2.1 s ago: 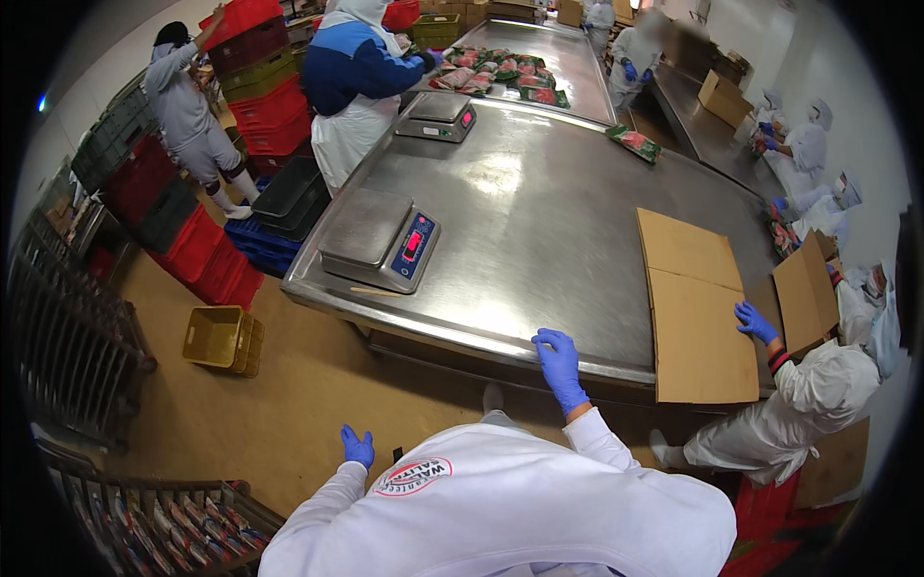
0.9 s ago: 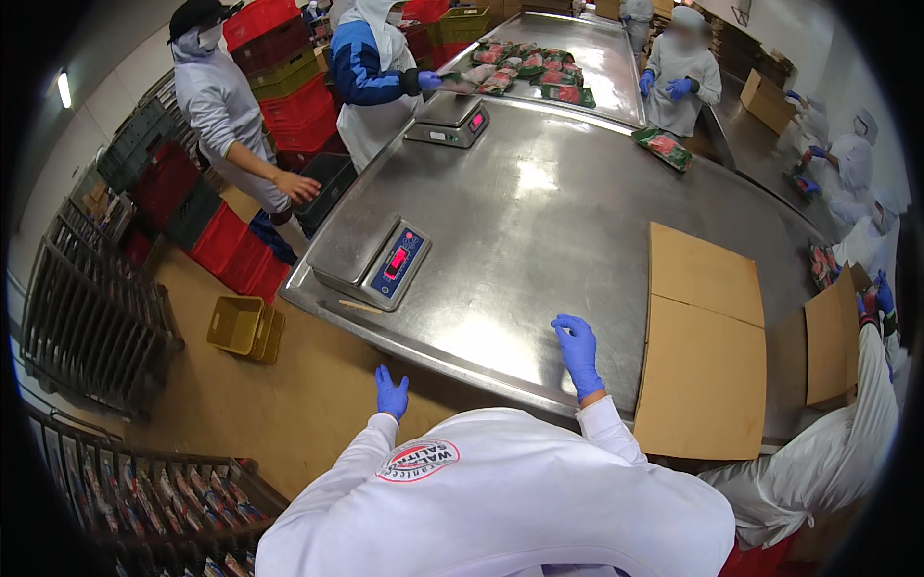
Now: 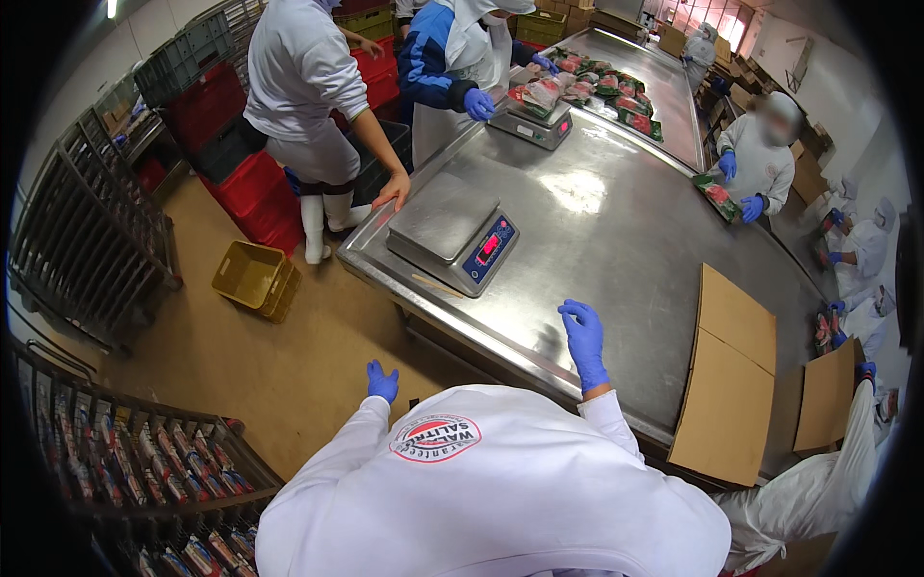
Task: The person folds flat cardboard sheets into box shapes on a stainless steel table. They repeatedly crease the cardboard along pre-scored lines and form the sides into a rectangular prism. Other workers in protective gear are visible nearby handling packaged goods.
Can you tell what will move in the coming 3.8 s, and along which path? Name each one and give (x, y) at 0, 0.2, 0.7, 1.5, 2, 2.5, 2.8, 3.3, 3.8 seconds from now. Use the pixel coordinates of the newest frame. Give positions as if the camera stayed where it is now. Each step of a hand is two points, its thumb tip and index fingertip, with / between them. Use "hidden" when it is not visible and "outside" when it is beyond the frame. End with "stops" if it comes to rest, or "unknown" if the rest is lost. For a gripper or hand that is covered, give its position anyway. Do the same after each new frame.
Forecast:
left hand: (395, 372)/(375, 362) (394, 377)/(374, 362) (396, 385)/(382, 366) (429, 377)/(415, 357) (411, 421)/(406, 400) (430, 405)/(429, 398) (451, 372)/(440, 358) (425, 374)/(421, 362) (391, 410)/(393, 405)
right hand: (565, 315)/(562, 311) (567, 334)/(565, 330) (566, 354)/(564, 350) (685, 226)/(689, 213) (754, 277)/(758, 264) (702, 416)/(716, 412) (694, 434)/(706, 436) (679, 415)/(698, 416) unknown

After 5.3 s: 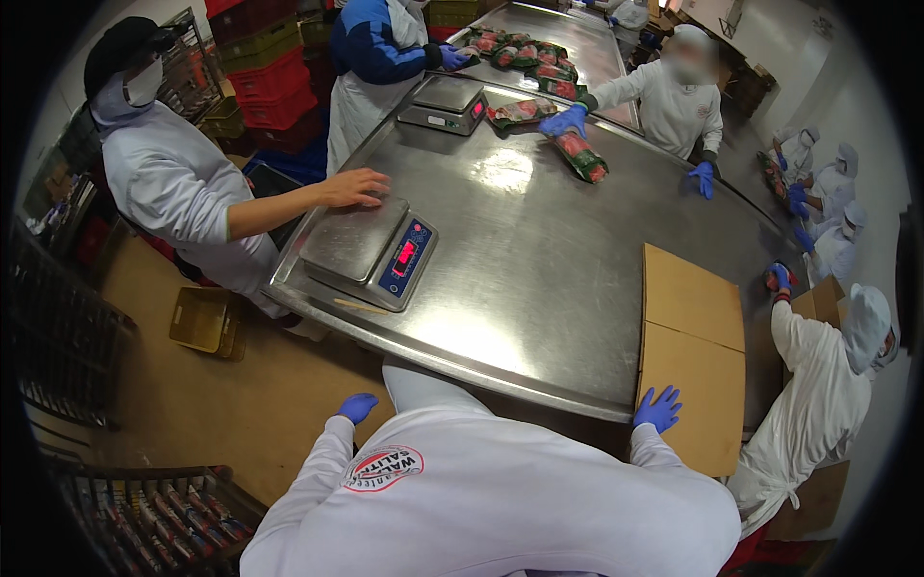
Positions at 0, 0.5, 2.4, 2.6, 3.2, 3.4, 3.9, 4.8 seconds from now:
red and green meat pouch: hidden hidden (483, 78) (483, 78) (483, 78) (483, 78) (483, 78) (527, 80)
left hand: (375, 403)/(373, 400) (378, 415)/(372, 416) (379, 422)/(377, 420) (380, 426)/(379, 423) (382, 424)/(379, 419) (353, 354)/(334, 355) (343, 349)/(321, 352) (335, 360)/(315, 363)
right hand: (652, 391)/(673, 387) (654, 372)/(673, 366) (650, 390)/(670, 387) unknown

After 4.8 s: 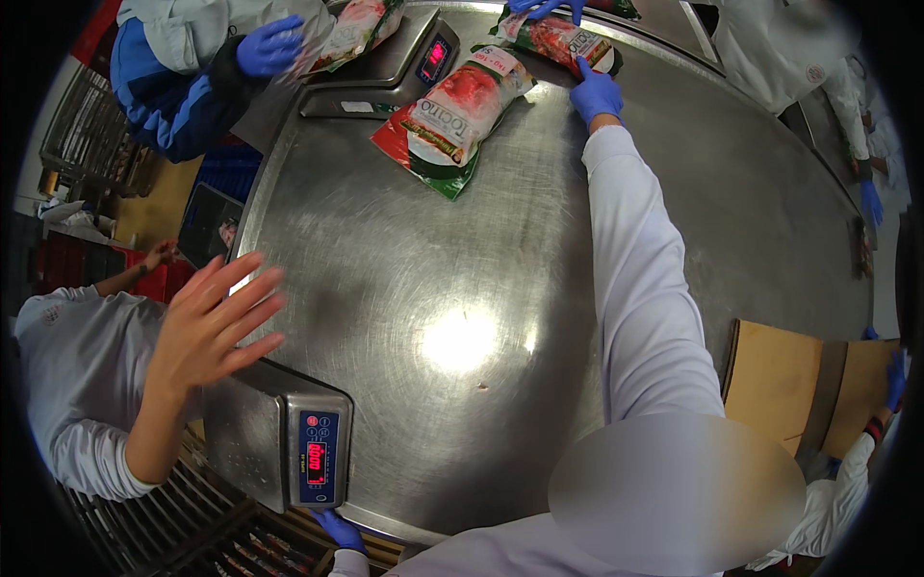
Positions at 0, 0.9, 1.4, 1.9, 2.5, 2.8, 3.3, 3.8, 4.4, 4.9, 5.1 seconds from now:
red and green meat pouch: (556, 40) (670, 84) (751, 171) hidden (148, 433) (198, 459) (157, 518) stops
left hand: (324, 504)/(307, 495) (325, 501)/(308, 490) (330, 495)/(311, 484) (334, 484)/(317, 477) (345, 478)/(321, 475) (341, 477)/(318, 473) (333, 479)/(314, 465) (338, 481)/(325, 464) (320, 464)/(305, 468) (314, 469)/(304, 470) (311, 471)/(304, 469)
right hand: (578, 84)/(580, 59) (642, 121)/(642, 117) (620, 82)/(627, 85) (538, 19)/(540, 21) (296, 213)/(303, 201) (299, 237)/(307, 221) (629, 377)/(635, 356) (688, 487)/(701, 476) (717, 472)/(734, 463) (710, 478)/(729, 471) (709, 479)/(728, 471)

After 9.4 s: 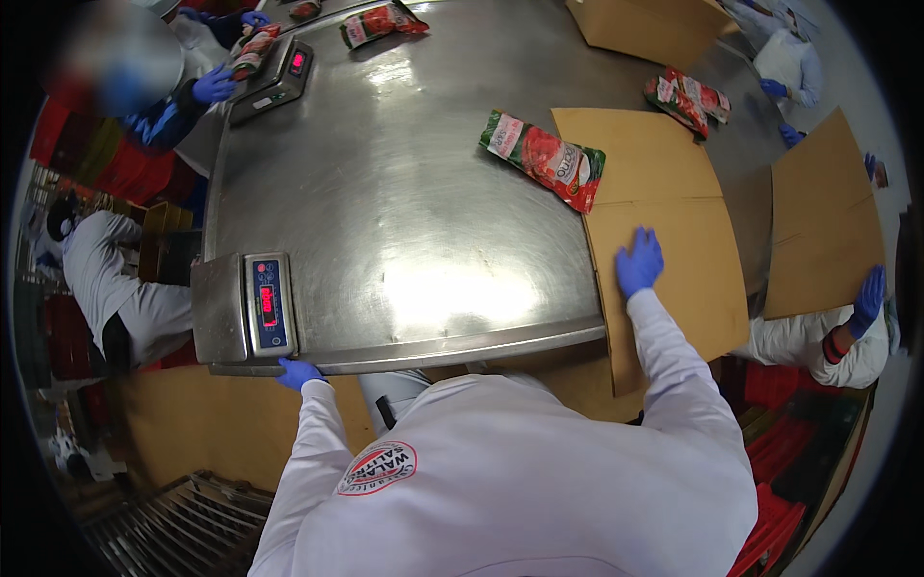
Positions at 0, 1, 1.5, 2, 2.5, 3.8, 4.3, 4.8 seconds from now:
red and green meat pouch: (544, 159) (493, 57) outside stops
red and green meat pouch: (254, 52) (254, 52) (424, 104) (670, 47) stops
red and green meat pouch: hidden hidden hidden (266, 41) (266, 41) (548, 49) (658, 59) (658, 59)
left hand: (280, 358)/(280, 365) (279, 370)/(280, 379) (282, 370)/(280, 382) (284, 367)/(281, 381) (283, 366)/(281, 380) (279, 375)/(277, 385) (275, 376)/(277, 385) (274, 365)/(273, 377)
right hand: (622, 248)/(641, 228) (502, 94)/(484, 73) (423, 115)/(415, 82) (543, 60)/(544, 45) (487, 103)/(487, 81) (491, 74)/(486, 56) (613, 172)/(630, 152) (617, 202)/(635, 190)

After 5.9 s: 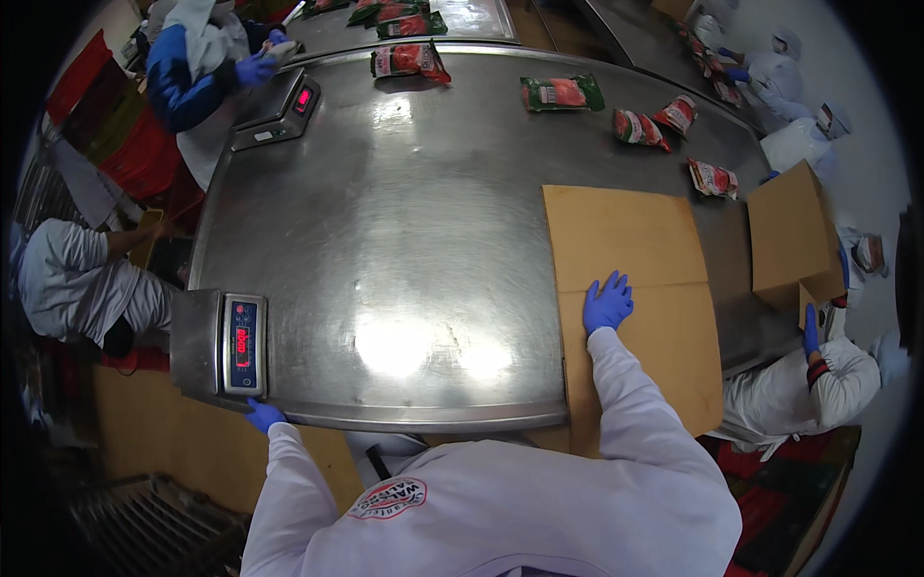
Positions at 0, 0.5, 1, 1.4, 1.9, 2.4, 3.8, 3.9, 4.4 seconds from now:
flat brown cardboard sheet: (635, 303) (635, 303) (608, 340) (448, 302) (503, 146) (647, 133) (250, 139) (258, 120) (371, 100)
red and green meat pouch: (640, 130) (640, 130) (640, 130) (640, 130) (640, 130) (709, 148) (765, 179) stops
red and green meat pouch: (562, 94) (562, 94) (562, 94) (562, 94) (589, 92) (686, 106) stops
left hand: (247, 397)/(248, 409) (246, 392)/(226, 408) (519, 371)/(531, 372) (389, 369)/(386, 348) (443, 157)/(440, 149) (628, 127)/(623, 121) (180, 134)/(181, 129) (192, 100)/(193, 99) (285, 72)/(289, 64)
right hand: (596, 284)/(618, 272) (643, 318)/(665, 311) (631, 417)/(638, 409) (570, 376)/(590, 370) (581, 312)/(597, 297) (671, 399)/(674, 395) (358, 225)/(366, 222) (349, 216)/(355, 220) (441, 215)/(446, 214)

